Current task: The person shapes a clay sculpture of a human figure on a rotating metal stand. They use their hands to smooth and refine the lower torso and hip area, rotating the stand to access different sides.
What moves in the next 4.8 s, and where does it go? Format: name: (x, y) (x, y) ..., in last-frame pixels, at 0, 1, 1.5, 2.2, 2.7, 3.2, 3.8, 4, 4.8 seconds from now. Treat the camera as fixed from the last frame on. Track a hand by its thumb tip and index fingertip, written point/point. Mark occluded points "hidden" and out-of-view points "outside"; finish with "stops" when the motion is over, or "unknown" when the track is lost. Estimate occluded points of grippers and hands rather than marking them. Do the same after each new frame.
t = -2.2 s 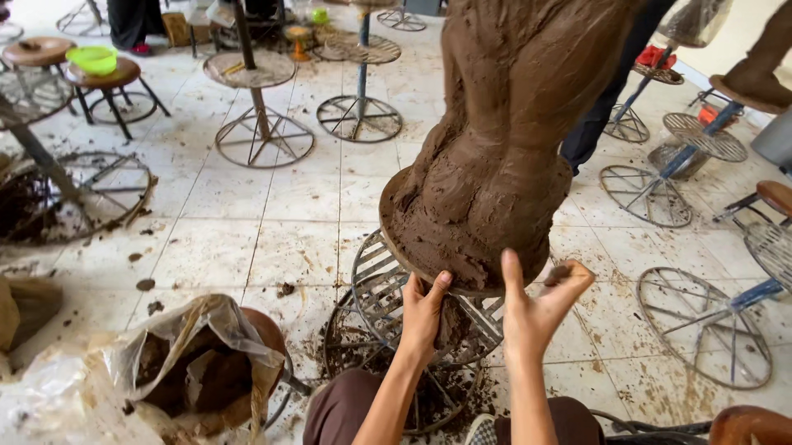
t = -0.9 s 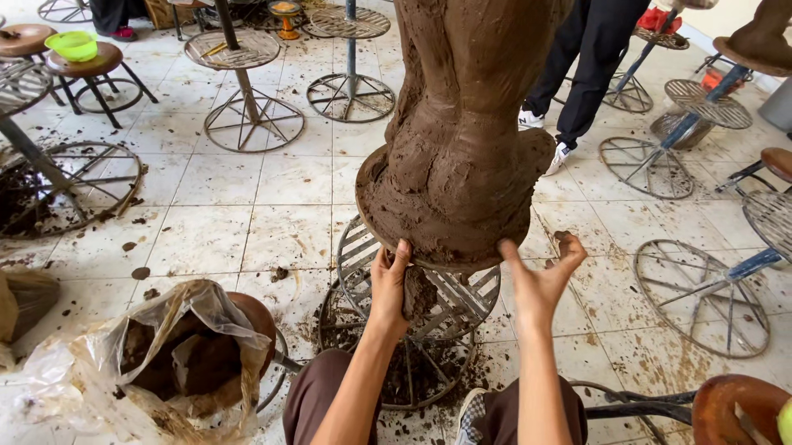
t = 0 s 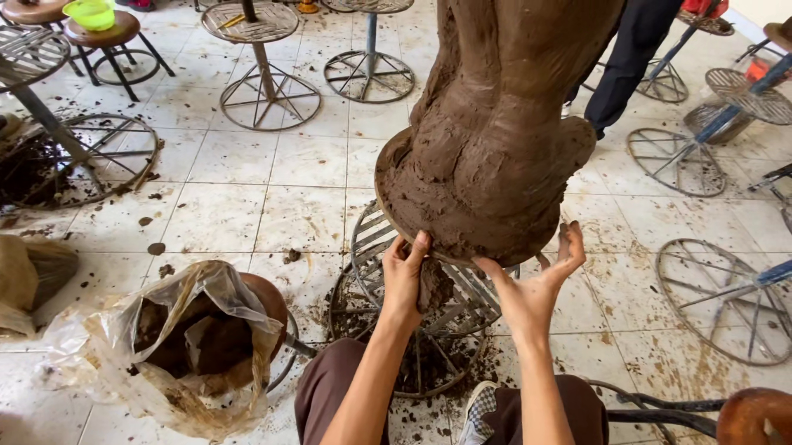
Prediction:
clay figure sculpture on round turntable: (493, 119) (494, 109) (486, 103) (510, 99) (519, 110) (518, 110) (517, 102) (514, 96) (525, 123)
fist-sized lump of clay: (433, 286) (437, 284) (448, 292) (448, 298) (460, 305) (457, 307) (454, 305) (455, 309) (402, 286)
left hand: (425, 238)/(427, 235) (421, 237)/(425, 235) (438, 244)/(439, 241) (446, 252)/(440, 247) (461, 258)/(452, 242) (459, 256)/(449, 259) (461, 257)/(456, 259) (463, 256)/(457, 261) (390, 235)/(402, 236)
right hand: (474, 257)/(563, 228) (489, 252)/(572, 216) (535, 228)/(573, 199) (563, 223)/(566, 204) (526, 269)/(542, 239) (529, 274)/(538, 252) (500, 290)/(506, 251) (497, 287)/(497, 266) (550, 264)/(557, 244)

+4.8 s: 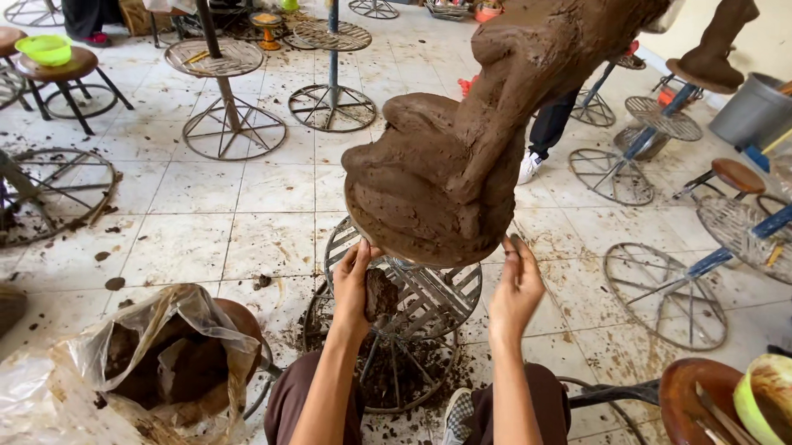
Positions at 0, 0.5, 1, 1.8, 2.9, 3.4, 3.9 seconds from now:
clay figure sculpture on round turntable: (476, 142) (478, 141) (474, 143) (485, 124) (485, 124) (487, 133) (483, 127)
fist-sized lump of clay: (380, 294) (412, 307) (431, 316) (408, 318) (391, 299) stops
small pinch of clay: (509, 244) hidden hidden (474, 304) (454, 322) (477, 306) (454, 264)
left hand: (366, 247)/(377, 248) (406, 262)/(408, 262) (428, 270)/(428, 266) (395, 264)/(412, 281) (372, 263)/(394, 277) (391, 253)/(394, 249) (387, 251)/(396, 252)
right hand: (508, 262)/(513, 245) (491, 259)/(492, 235) (476, 265)/(477, 241) (463, 310)/(464, 300) (438, 327)/(445, 313) (481, 320)/(486, 304) (443, 278)/(464, 258)

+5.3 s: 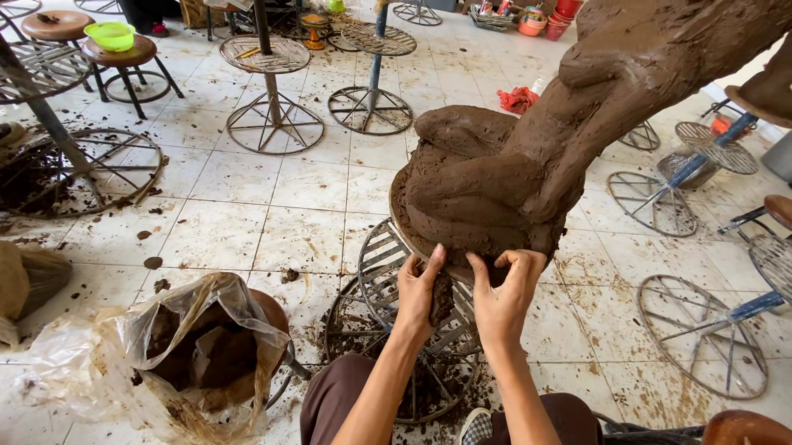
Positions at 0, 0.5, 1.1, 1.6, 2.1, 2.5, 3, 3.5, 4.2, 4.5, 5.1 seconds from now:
fist-sized lump of clay: (441, 300) (441, 300) (426, 291) (432, 299) (427, 303) (431, 310) (442, 324) (441, 318) (462, 324) (462, 324) (472, 333)
small pinch of clay: (497, 268) (535, 282) (562, 280) (582, 278) (535, 265) hidden hidden hidden hidden hidden hidden
left hand: (443, 252)/(442, 252) (439, 250)/(443, 254) (418, 245)/(421, 242) (430, 252)/(429, 246) (425, 259)/(433, 261) (439, 265)/(434, 264) (459, 276)/(450, 261) (450, 269)/(441, 270) (475, 279)/(455, 286) (474, 286)/(461, 269) (494, 289)/(485, 281)
right hand: (463, 258)/(495, 266) (508, 268)/(525, 272) (471, 267)/(514, 261) (563, 280)/(580, 274) (520, 296)/(529, 255) (514, 309)/(530, 272) (474, 301)/(491, 269) (514, 306)/(515, 273) (504, 314)/(502, 282) (542, 295)/(542, 267) (505, 299)/(523, 271)

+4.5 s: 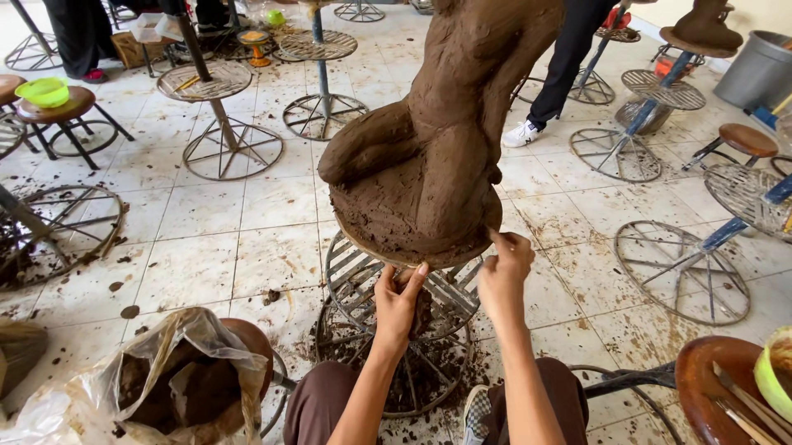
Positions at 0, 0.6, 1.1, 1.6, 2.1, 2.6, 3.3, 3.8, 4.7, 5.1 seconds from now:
clay figure sculpture on round turntable: (443, 129) (438, 128) (442, 125) (449, 129) (457, 127) (461, 121) (461, 121) (451, 110) (417, 120) (408, 132)
fist-sized lump of clay: (421, 311) (432, 319) (432, 313) (409, 308) (377, 295) (417, 315) (427, 326) (426, 311) (385, 297) (395, 298)
small pinch of clay: hidden hidden hidden hidden hidden hidden (440, 334) (473, 299) (481, 307) (478, 305)
left hand: (424, 273)/(412, 259) (445, 271)/(437, 266) (434, 270)/(427, 270) (403, 272)/(404, 266) (371, 255)/(381, 254) (393, 279)/(412, 293) (408, 289)/(416, 308) (404, 270)/(410, 262) (368, 259)/(382, 254) (390, 260)/(394, 256)
right hand: (491, 268)/(487, 241) (459, 279)/(471, 249) (481, 285)/(474, 260) (453, 278)/(450, 265) (439, 293)/(435, 296) (421, 334)/(425, 308) (424, 334)/(428, 312) (473, 315)/(471, 299) (486, 308)/(475, 307) (487, 309)/(472, 305)

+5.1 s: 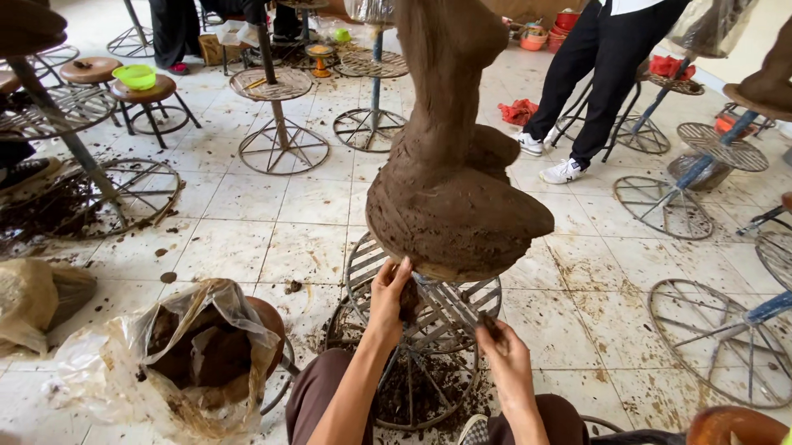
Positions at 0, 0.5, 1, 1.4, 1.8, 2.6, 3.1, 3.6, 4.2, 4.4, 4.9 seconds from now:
clay figure sculpture on round turntable: (443, 146) (437, 151) (441, 155) (443, 158) (445, 162) (447, 159) (447, 170) (441, 177) (443, 175) stops
fist-sized lump of clay: (407, 300) (399, 295) (419, 300) (426, 300) (423, 304) (427, 309) (427, 304) (419, 297) (438, 309) (429, 309) (423, 306)
small pinch of clay: (488, 324) hidden hidden hidden hidden hidden hidden (530, 277) (508, 295) (510, 287) (516, 286)
left hand: (409, 263)/(413, 261) (395, 258)/(406, 258) (426, 263)/(427, 264) (433, 263)/(430, 274) (432, 262)/(430, 274) (431, 271)/(429, 271) (443, 271)/(431, 268) (451, 282)/(414, 263) (438, 275)/(425, 276) (419, 276)/(407, 280) (412, 265)/(401, 271)
right hand: (495, 329)/(482, 324) (428, 291)/(428, 269) (422, 269)/(424, 273) (452, 283)/(452, 282) (474, 285)/(471, 279) (468, 284)/(467, 271) (447, 278)/(453, 277) (526, 283)/(525, 278) (511, 295)/(508, 284) (480, 285)/(498, 280) (456, 272)/(512, 266)

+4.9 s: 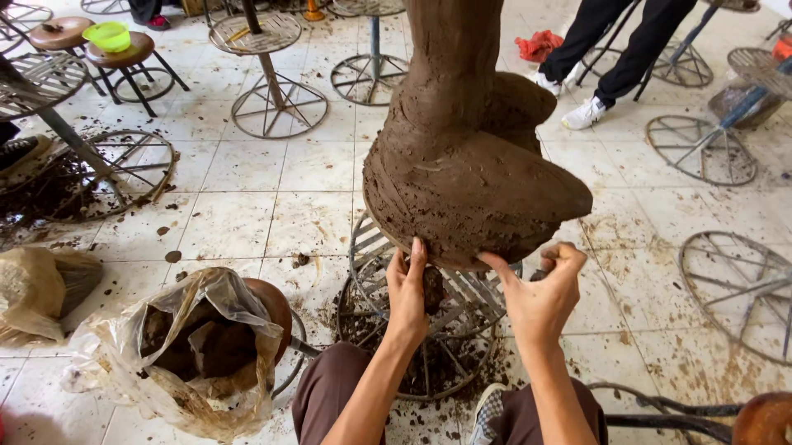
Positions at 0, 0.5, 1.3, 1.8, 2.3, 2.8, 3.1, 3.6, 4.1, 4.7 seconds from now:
clay figure sculpture on round turntable: (450, 133) (446, 124) (459, 122) (467, 114) (467, 114) (471, 112) (471, 111) (476, 99) (482, 94) (495, 99)
fist-sized lump of clay: (432, 289) (441, 298) (441, 301) (463, 304) (435, 298) (431, 299) (429, 302) (423, 286) (418, 289) (412, 288)
small pinch of clay: (541, 272) (566, 247) hidden hidden hidden hidden hidden hidden hidden hidden
left hand: (417, 246)/(406, 249) (436, 253)/(441, 245) (443, 260)/(443, 254) (477, 267)/(475, 283) (434, 257)/(439, 259) (435, 258)/(441, 258) (425, 256)/(434, 264) (417, 246)/(425, 252) (416, 245)/(423, 254) (415, 246)/(413, 256)
right hand: (468, 257)/(536, 247) (560, 259)/(571, 252) (493, 277)/(509, 256) (489, 296)/(508, 259) (456, 293)/(481, 261) (480, 281)/(494, 247) (448, 293)/(445, 265) (485, 293)/(490, 284) (457, 278)/(477, 246) (448, 257)/(457, 218)

